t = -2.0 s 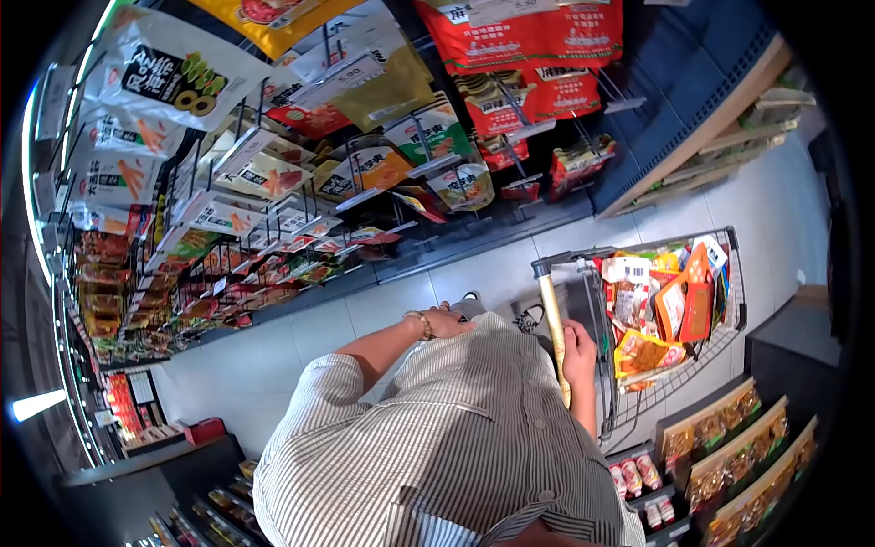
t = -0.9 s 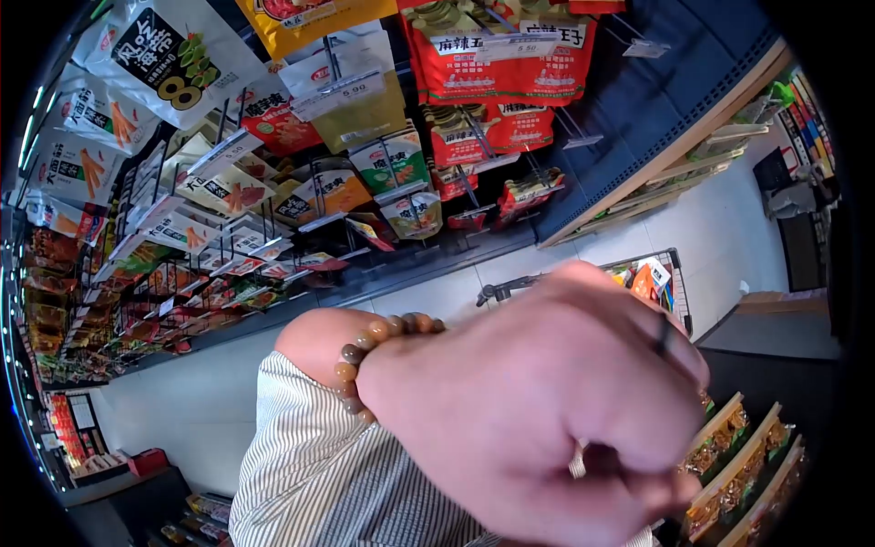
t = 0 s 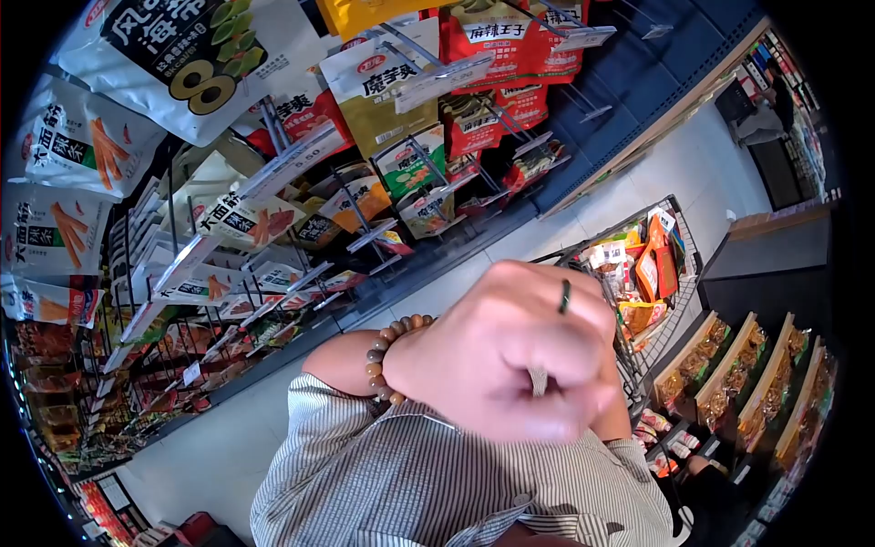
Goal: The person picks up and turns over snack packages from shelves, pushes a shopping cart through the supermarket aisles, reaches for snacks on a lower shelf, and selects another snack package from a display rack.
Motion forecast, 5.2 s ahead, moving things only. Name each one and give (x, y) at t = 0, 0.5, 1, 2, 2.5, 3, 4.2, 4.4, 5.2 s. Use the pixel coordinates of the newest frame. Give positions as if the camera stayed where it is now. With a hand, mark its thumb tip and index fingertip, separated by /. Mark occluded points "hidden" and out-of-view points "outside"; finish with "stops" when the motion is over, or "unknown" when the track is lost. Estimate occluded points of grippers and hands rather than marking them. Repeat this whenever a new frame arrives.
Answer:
wire shopping cart filled with snacks: (633, 280) (629, 284) (629, 282) (642, 269) (644, 269) (647, 270) stops
white and gold konjac snack pouch: (386, 85) (386, 85) (386, 85) (386, 85) (386, 85) (385, 84) (440, 154) (445, 167) (578, 222)
left hand: (608, 397)/(541, 391) (468, 294)/(440, 311) (524, 294)/(514, 287) (568, 303)/(576, 268) (537, 212)/(527, 187) (466, 84)/(438, 79) (410, 161)/(418, 152) (412, 183)/(422, 172) (549, 233)/(537, 220)
right hand: (570, 304)/(586, 294) (586, 295)/(591, 298) (576, 304)/(579, 303) (580, 282)/(582, 280) (584, 283)/(583, 277) (590, 290)/(594, 273) (580, 241)/(590, 221) (568, 244)/(570, 219) (597, 250)/(589, 238)

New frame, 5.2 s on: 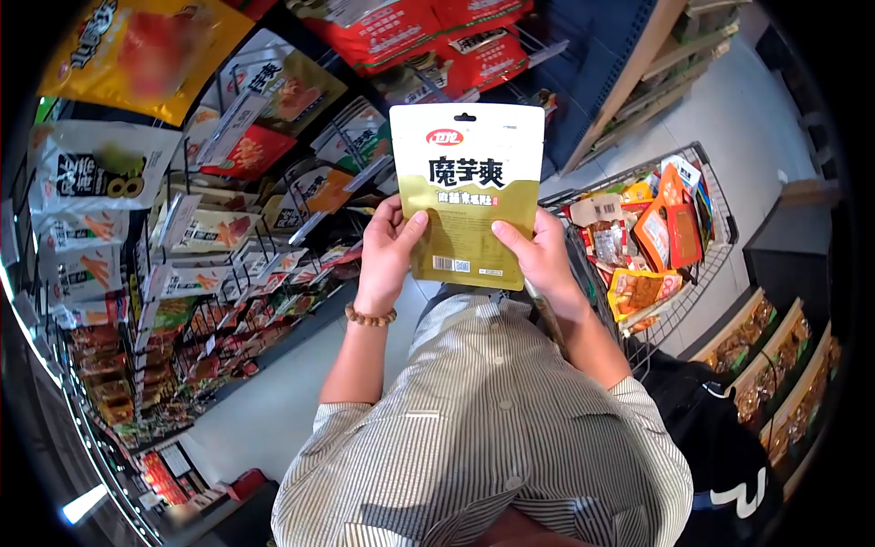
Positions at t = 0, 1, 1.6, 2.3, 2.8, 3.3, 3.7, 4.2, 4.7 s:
white and gold konjac snack pouch: (466, 196) (490, 195) (488, 196) (498, 194) (502, 194) (503, 200) (504, 199) (497, 198) (492, 198)
left hand: (422, 214)/(419, 199) (475, 257)/(485, 217) unknown
right hand: (494, 228)/(491, 213) (545, 235)/(549, 205) (532, 241)/(533, 219) (539, 241)/(540, 220) (535, 249)/(542, 214) (537, 251)/(543, 216) (538, 250)/(545, 216) (533, 248)/(539, 215) (529, 246)/(536, 212)

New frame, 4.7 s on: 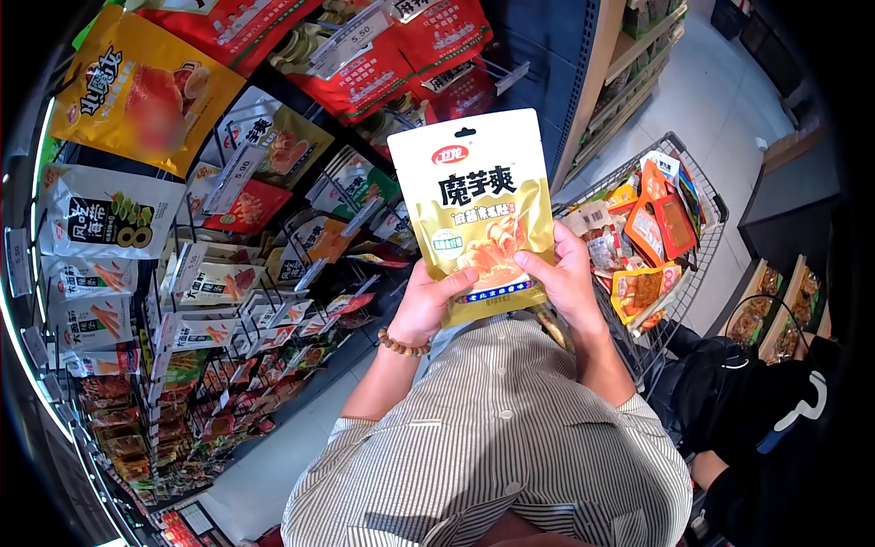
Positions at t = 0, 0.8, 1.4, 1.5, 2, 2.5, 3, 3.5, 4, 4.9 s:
white and gold konjac snack pouch: (476, 216) (472, 220) (453, 220) (440, 221) (283, 231) (283, 222) (310, 205) (270, 198) (265, 166) (273, 152)
left hand: (472, 274)/(475, 243) (469, 277)/(469, 244) (449, 270)/(452, 249) (436, 267)/(441, 249) (312, 260)/(314, 248) (307, 256)/(312, 245) (297, 249)/(304, 238) (295, 234)/(302, 225) (281, 191)/(283, 186) (349, 250)/(327, 228)
right hand: (518, 257)/(520, 225) (515, 258)/(515, 229) (500, 252)/(500, 225) (488, 252)/(488, 227) (433, 244)/(430, 215) (413, 241)/(414, 221) (402, 238)/(402, 220) (394, 236)/(397, 219) (416, 251)/(421, 234) (503, 373)/(498, 365)

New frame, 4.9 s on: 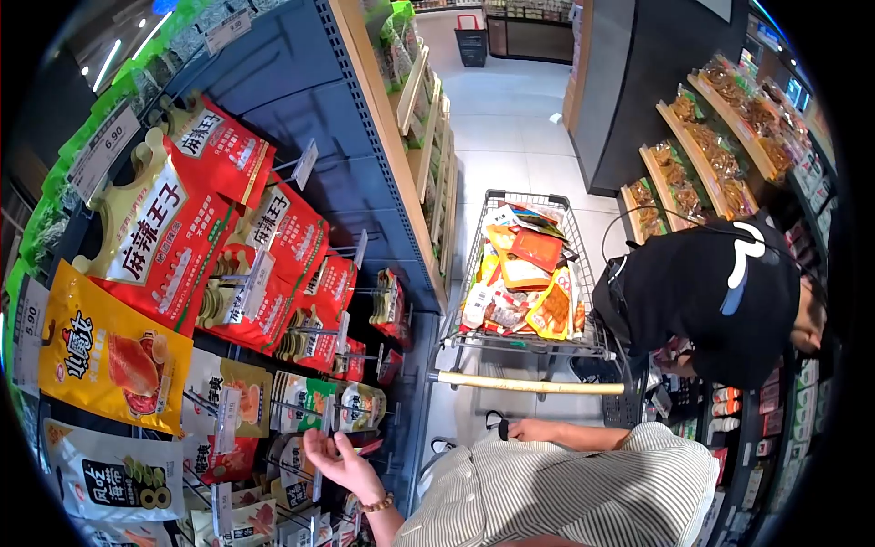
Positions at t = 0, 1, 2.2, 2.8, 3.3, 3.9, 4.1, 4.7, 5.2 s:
black and yellow earbud case: hidden hidden (415, 421) (402, 426) (403, 427) (404, 431) (407, 433) (410, 432) (433, 426)
small black earbud: hidden hidden hidden hidden (470, 453) (410, 428) (413, 428) (417, 429) hidden
left hand: (337, 438)/(310, 433) (422, 421)/(402, 403) (423, 441)/(400, 407) (411, 445)/(388, 411) (412, 446)/(384, 412) (417, 447)/(387, 417) (419, 446)/(389, 419) (421, 444)/(393, 417) (437, 439)/(425, 412)
right hand: (513, 445)/(504, 444) (519, 443)/(514, 439) (589, 463)/(584, 455) (583, 541)/(620, 543) (466, 474)/(468, 437) (419, 431)/(420, 416) (418, 433)/(420, 420) (423, 435)/(427, 429) (442, 424)/(435, 414)

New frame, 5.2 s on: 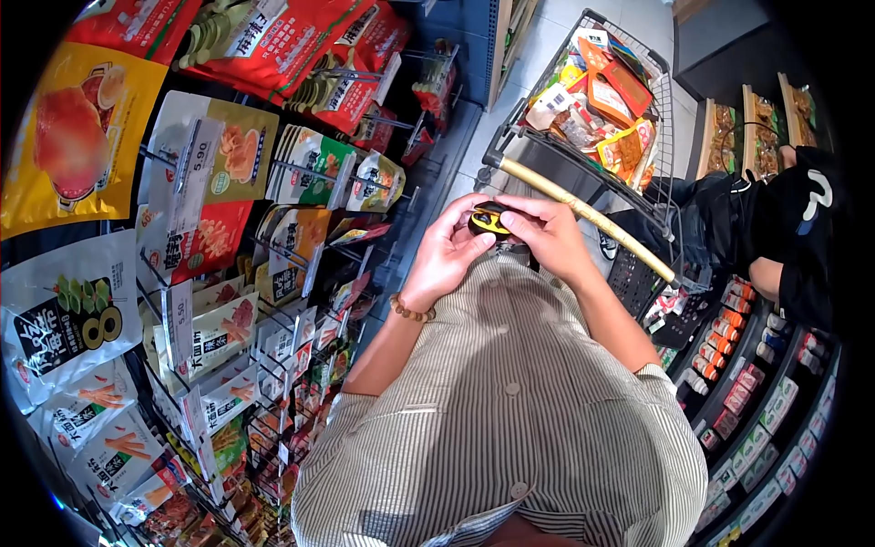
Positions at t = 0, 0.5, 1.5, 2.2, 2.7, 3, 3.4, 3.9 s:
black and yellow earbud case: (491, 220) (553, 239) (582, 261) (581, 258) (573, 260) (571, 262) (571, 255) hidden
left hand: (491, 238)/(484, 198) (518, 242)/(501, 209) (558, 252)/(553, 259) (558, 270)/(560, 267) (559, 271)/(559, 268) (559, 267)/(555, 260) (554, 258)/(559, 250) (568, 252)/(568, 248)
right hand: (504, 221)/(495, 205) (558, 248)/(557, 232) (576, 271)/(587, 249) (578, 269)/(584, 250) (580, 247)/(571, 259) (577, 249)/(570, 262) (571, 266)/(572, 256) (608, 255)/(610, 245)

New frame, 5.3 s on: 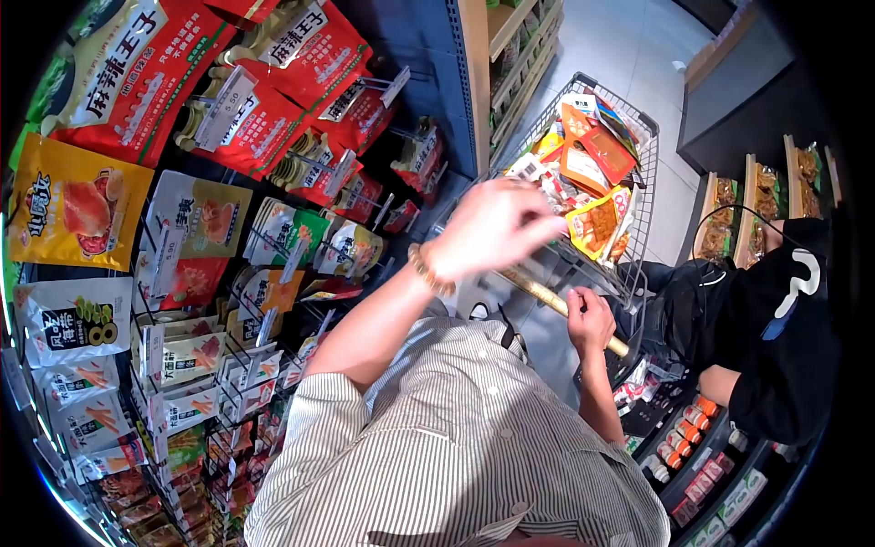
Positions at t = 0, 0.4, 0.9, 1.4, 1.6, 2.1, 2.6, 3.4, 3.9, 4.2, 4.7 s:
wire shopping cart filled with snacks: (581, 178) (586, 156) (602, 118) (612, 96) (617, 85) (635, 63) (646, 45) (660, 34) (666, 22) (669, 19) (671, 13)
black and yellow earbud case: hidden (597, 292) (608, 261) hidden hidden hidden hidden hidden hidden hidden hidden
left hand: (555, 234)/(537, 228) (505, 215)/(483, 212) (521, 185)/(500, 186) (535, 139)/(515, 142) (540, 124)/(520, 126) (554, 85)/(539, 87) (571, 64)/(559, 68) (615, 58)/(604, 61) (635, 44)/(624, 48) (642, 40)/(631, 42) (651, 35)/(643, 37)
right hand: (571, 295)/(576, 294) (596, 286)/(602, 284) (617, 261)/(625, 266) (624, 223)/(632, 229) (629, 205)/(637, 214) (637, 156)/(645, 164) (665, 115)/(669, 124) (691, 101)/(693, 108) (703, 87)/(705, 90) (705, 78)/(706, 84) (705, 65)/(708, 70)

